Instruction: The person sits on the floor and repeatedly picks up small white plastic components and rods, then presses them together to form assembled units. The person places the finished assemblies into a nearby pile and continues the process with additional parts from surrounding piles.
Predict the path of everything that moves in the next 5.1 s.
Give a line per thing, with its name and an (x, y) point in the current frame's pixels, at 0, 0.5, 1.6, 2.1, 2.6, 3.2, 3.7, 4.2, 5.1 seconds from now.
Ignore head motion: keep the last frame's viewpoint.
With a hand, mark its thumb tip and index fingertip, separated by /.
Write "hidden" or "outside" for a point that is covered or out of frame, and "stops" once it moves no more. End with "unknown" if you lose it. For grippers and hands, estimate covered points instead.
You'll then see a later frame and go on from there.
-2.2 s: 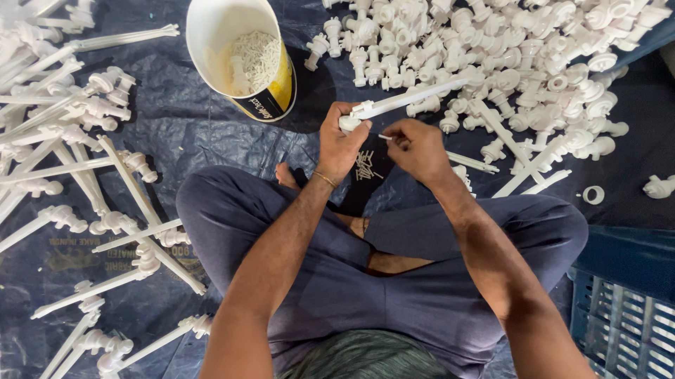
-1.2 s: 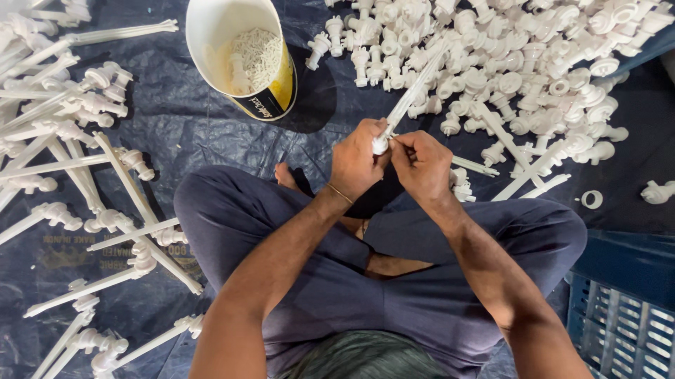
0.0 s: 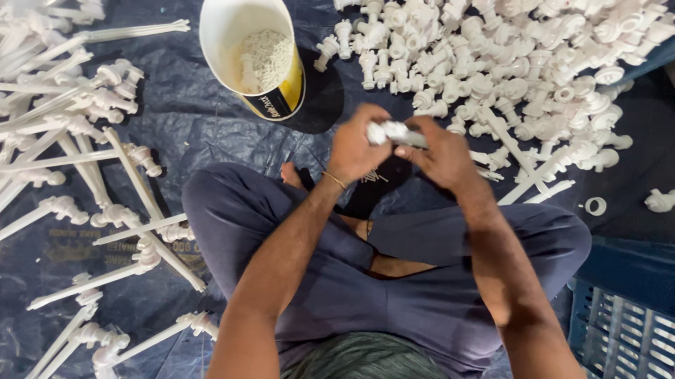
white plastic valve with rod attached: (403, 135) (220, 114) hidden hidden hidden hidden hidden hidden hidden
white plastic valve body: hidden hidden (357, 129) (360, 133) (364, 130) (384, 138) (383, 143) (381, 144) (357, 118)
white plastic rod: (478, 158) (478, 158) (430, 151) (464, 102) (468, 85) (417, 136) (408, 143) (405, 143) (426, 100)
left hand: (390, 137)/(384, 110) (366, 118)/(347, 102) (362, 114)/(361, 113) (378, 129)/(376, 110) (367, 117)/(367, 101) (400, 144)/(401, 126) (398, 150)/(396, 132) (393, 147)/(392, 142) (366, 120)/(361, 118)
right hand: (401, 148)/(414, 131) (435, 127)/(427, 118) (433, 150)/(433, 139) (472, 98)/(477, 77) (444, 104)/(451, 99) (393, 161)/(411, 132) (387, 157)/(408, 134) (382, 153)/(409, 142) (388, 170)/(394, 158)

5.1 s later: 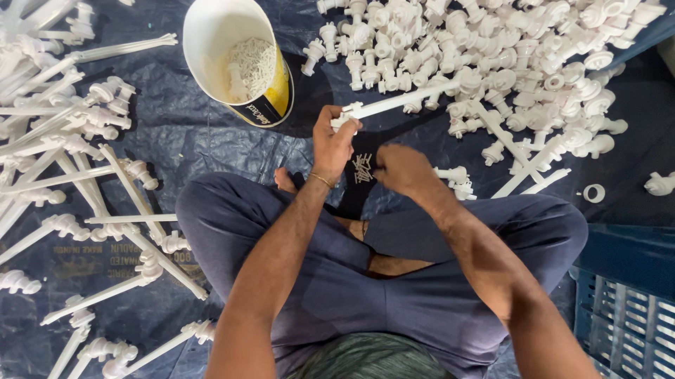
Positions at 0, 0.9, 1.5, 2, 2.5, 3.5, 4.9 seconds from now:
white plastic valve body: (344, 120) (349, 125) (358, 132) (357, 129) (362, 134) (364, 139) (369, 142)
white plastic rod: (406, 99) (409, 109) (417, 118) (419, 112) (420, 116) (416, 114) (412, 113)
left hand: (353, 122)/(348, 120) (362, 127)/(354, 123) (370, 135)/(365, 127) (370, 133)/(365, 124) (375, 138)/(369, 126) (381, 139)/(370, 124) (385, 143)/(372, 125)
right hand: (378, 170)/(383, 157) (381, 171)/(379, 164) (385, 137)/(386, 132) (389, 139)/(381, 126) (391, 133)/(388, 124) (380, 138)/(385, 134) (383, 140)/(389, 141)

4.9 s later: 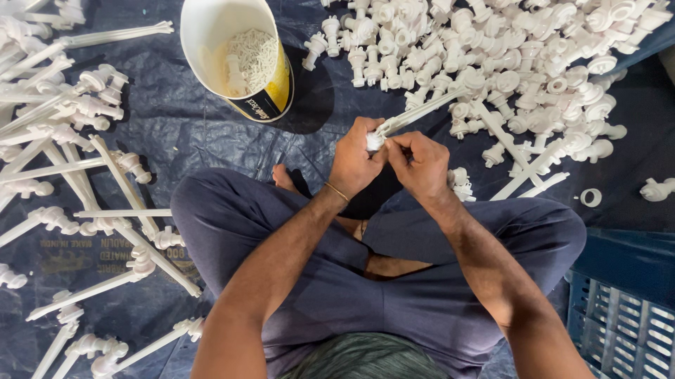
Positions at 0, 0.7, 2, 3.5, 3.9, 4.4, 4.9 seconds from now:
white plastic rod: (420, 112) (425, 104) (392, 150) hidden hidden hidden hidden
white plastic valve body: (465, 125) (465, 125) (465, 125) (465, 125) (424, 123) (386, 139) (377, 134)
white plastic rod: (507, 143) (507, 143) (507, 143) (498, 151) (507, 155) (460, 138) (427, 103)
left hand: (391, 141)/(378, 123) (390, 150)/(385, 129) (403, 155)/(387, 139) (363, 113)/(356, 113) (380, 140)/(376, 116) (388, 152)/(394, 127) (371, 122)/(376, 115)
right hand: (389, 139)/(395, 140) (390, 139)/(397, 142) (385, 150)/(388, 151) (457, 110)/(466, 96) (424, 140)/(426, 110) (434, 127)/(431, 120) (421, 117)/(428, 92)

